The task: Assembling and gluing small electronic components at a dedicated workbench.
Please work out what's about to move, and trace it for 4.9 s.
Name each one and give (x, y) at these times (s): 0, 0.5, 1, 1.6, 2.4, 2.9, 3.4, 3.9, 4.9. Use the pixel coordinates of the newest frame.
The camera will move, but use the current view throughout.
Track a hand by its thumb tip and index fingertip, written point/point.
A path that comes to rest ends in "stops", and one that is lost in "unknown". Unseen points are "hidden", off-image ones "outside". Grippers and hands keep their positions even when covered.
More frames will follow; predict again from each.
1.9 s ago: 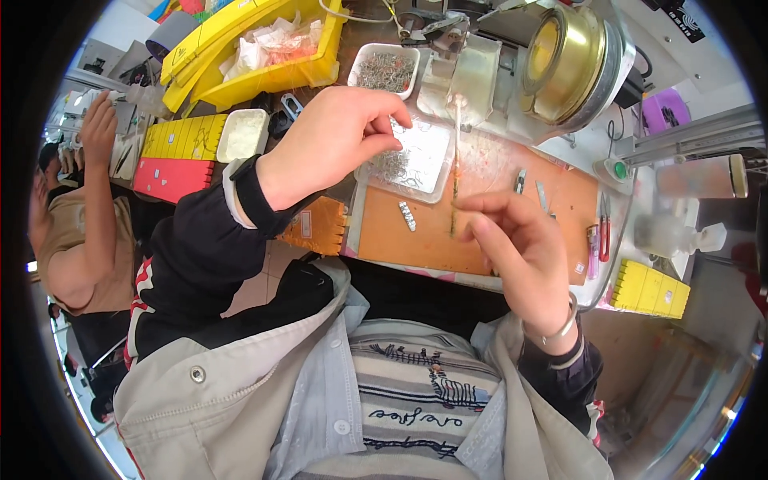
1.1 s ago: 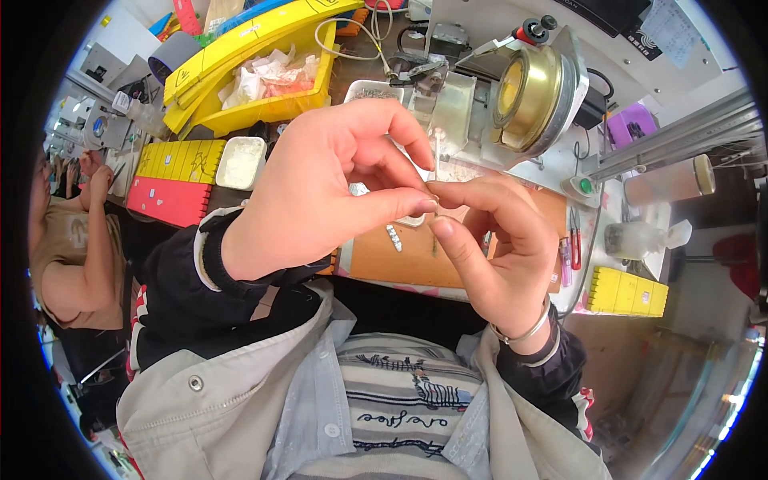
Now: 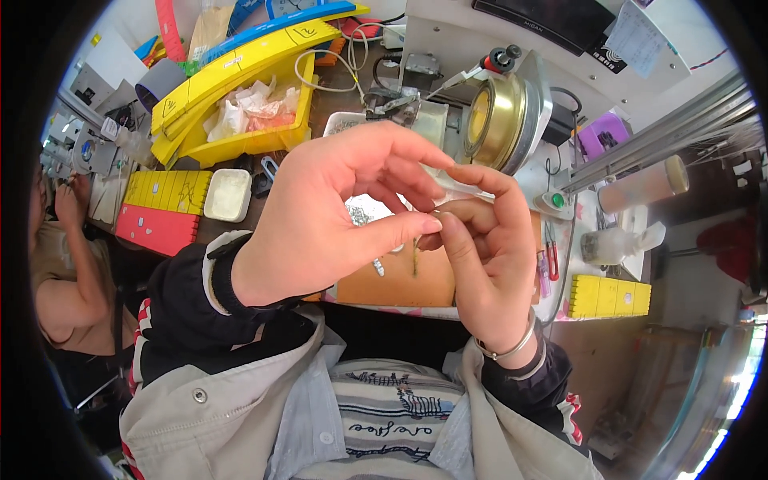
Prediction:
left hand: (422, 220)/(437, 162) (361, 42)/outside (362, 44)/(367, 21) (385, 60)/(393, 42) (413, 93)/(411, 79) (416, 97)/(412, 85) (408, 104)/(413, 94) (379, 128)/(390, 67) (354, 123)/(378, 78)
right hand: (446, 220)/(452, 173) (429, 240)/(426, 212) (449, 89)/(429, 93) (436, 125)/(433, 126) (418, 180)/(415, 184) (408, 166)/(408, 166) (434, 115)/(428, 121) (433, 112)/(436, 118) (387, 166)/(381, 169)

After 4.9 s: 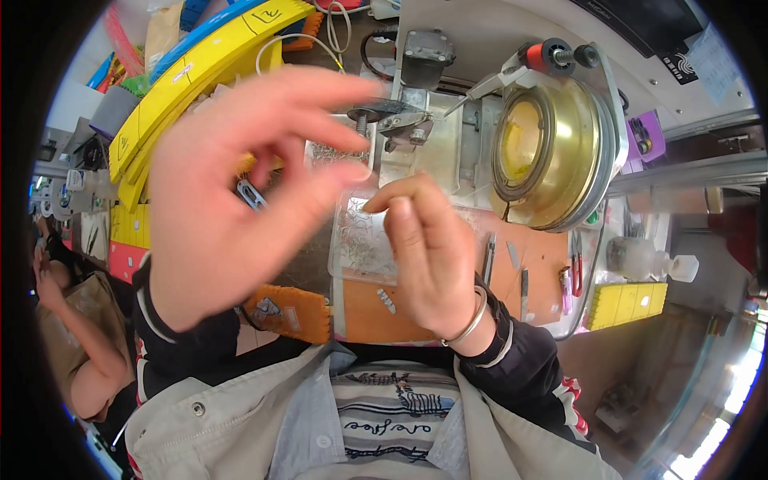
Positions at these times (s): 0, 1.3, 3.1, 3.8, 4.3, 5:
left hand: (329, 177)/(357, 91) (338, 126)/(330, 132) (394, 245)/(441, 246) (427, 118)/(443, 104) (416, 225)/(460, 216) (416, 187)/(436, 179)
right hand: (387, 207)/(379, 208) (444, 184)/(431, 207) (452, 163)/(420, 163) (445, 110)/(436, 105) (448, 172)/(429, 180) (453, 276)/(431, 247)

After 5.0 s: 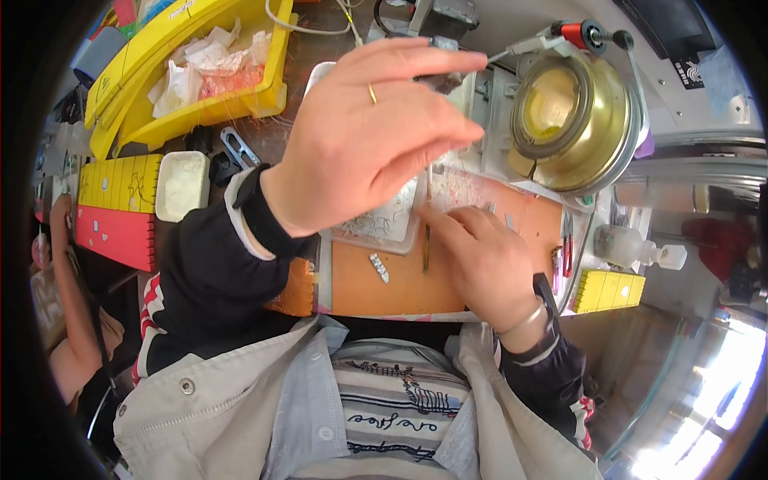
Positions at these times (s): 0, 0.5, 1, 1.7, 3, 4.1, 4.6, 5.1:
thin glue brush with white tip: (428, 210) (479, 219) (501, 202) (515, 190) (477, 208) stops
left hand: (446, 134)/(474, 126) (446, 124)/(467, 124) (438, 127)/(462, 127) (439, 138)/(458, 135) (427, 121)/(439, 124) (430, 139)/(452, 135) (443, 140)/(455, 134) (443, 141)/(457, 133)
right hand: (452, 245)/(433, 211) (476, 231)/(476, 208) (511, 253)/(507, 228) (516, 249)/(519, 217) (522, 264)/(569, 226) (493, 280)/(523, 244) (495, 281)/(517, 247) (495, 282)/(514, 251)

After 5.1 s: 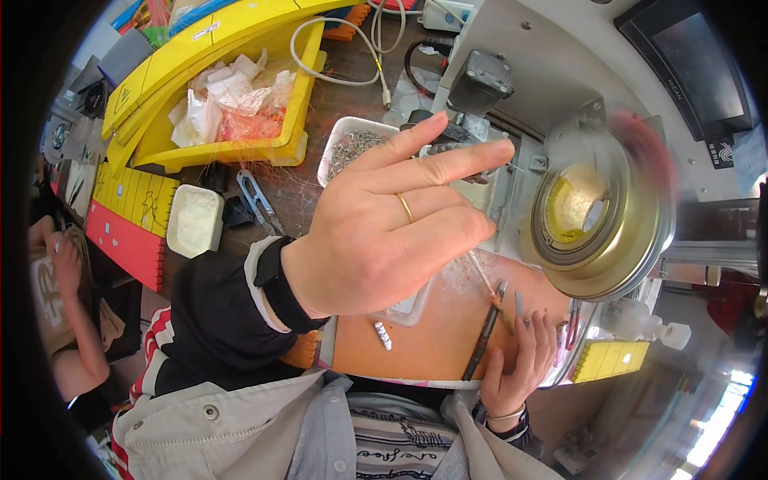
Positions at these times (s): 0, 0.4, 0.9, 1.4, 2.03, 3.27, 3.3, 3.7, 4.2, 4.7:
long black tweezers: (485, 331) (485, 331) (485, 331) (485, 331) (485, 331) (485, 331) (485, 331) (485, 331) (502, 352) (549, 378)
left hand: (461, 230)/(477, 226) (460, 231)/(476, 227) (465, 231)/(477, 229) (468, 230)/(480, 228) (469, 230)/(482, 228) (459, 221)/(480, 224) (457, 216)/(479, 219) (455, 194)/(475, 197) (452, 196)/(469, 203) (455, 206)/(473, 215)
right hand: (497, 350)/(520, 322) (497, 350)/(519, 321) (495, 349)/(518, 322) (495, 348)/(518, 323) (497, 347)/(519, 320) (503, 351)/(522, 324) (502, 353)/(522, 327) (484, 361)/(505, 345) (510, 361)/(493, 341) (558, 373)/(549, 354)

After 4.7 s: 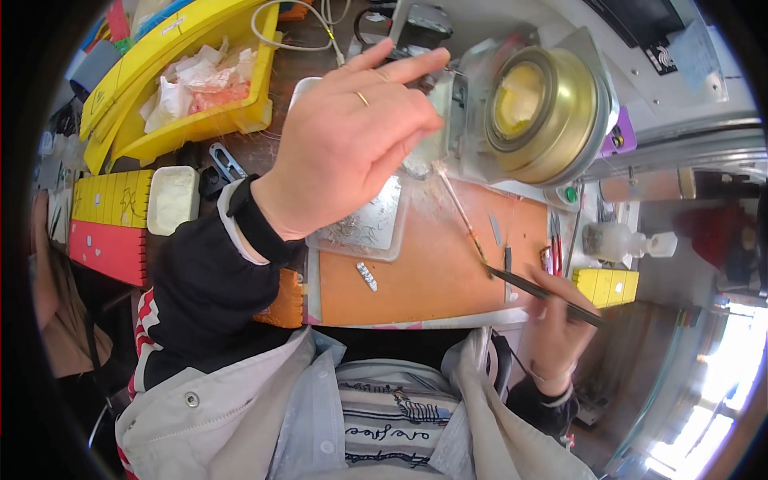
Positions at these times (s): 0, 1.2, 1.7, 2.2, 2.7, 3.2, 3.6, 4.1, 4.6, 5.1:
long black tweezers: (542, 294) (661, 204) (596, 159) (562, 138) (560, 124) (462, 293) (438, 260) stops
red-handled thread snips: (556, 246) (556, 246) (556, 246) (556, 246) (556, 246) (556, 246) (556, 246) (560, 246) (541, 235) (496, 211)
left hand: (410, 121)/(427, 123) (416, 139)/(433, 135) (418, 161)/(440, 141) (421, 173)/(444, 143) (419, 171)/(442, 146) (199, 4)/outside unknown
right hand: (550, 287)/(537, 271) (670, 261)/(680, 203) (556, 145)/(576, 125) (515, 127)/(528, 102) (516, 117)/(535, 94) (466, 282)/(459, 260) (534, 280)/(547, 254) (552, 261)/(562, 255) (582, 261)/(581, 258) (517, 217)/(469, 236)

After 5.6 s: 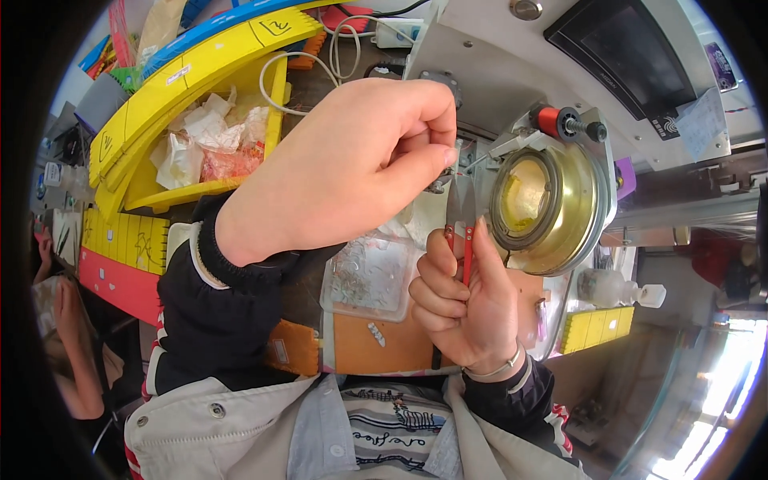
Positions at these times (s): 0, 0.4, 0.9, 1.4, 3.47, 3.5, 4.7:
red-handled thread snips: (460, 234) (455, 225) (512, 321) (559, 298) (552, 303) stops
right hand: (483, 214)/(454, 270) (473, 212)/(453, 265) (526, 315)/(481, 320) (569, 301)/(588, 272) (457, 165)/(444, 172) (457, 164)/(444, 171) (479, 310)/(463, 302)

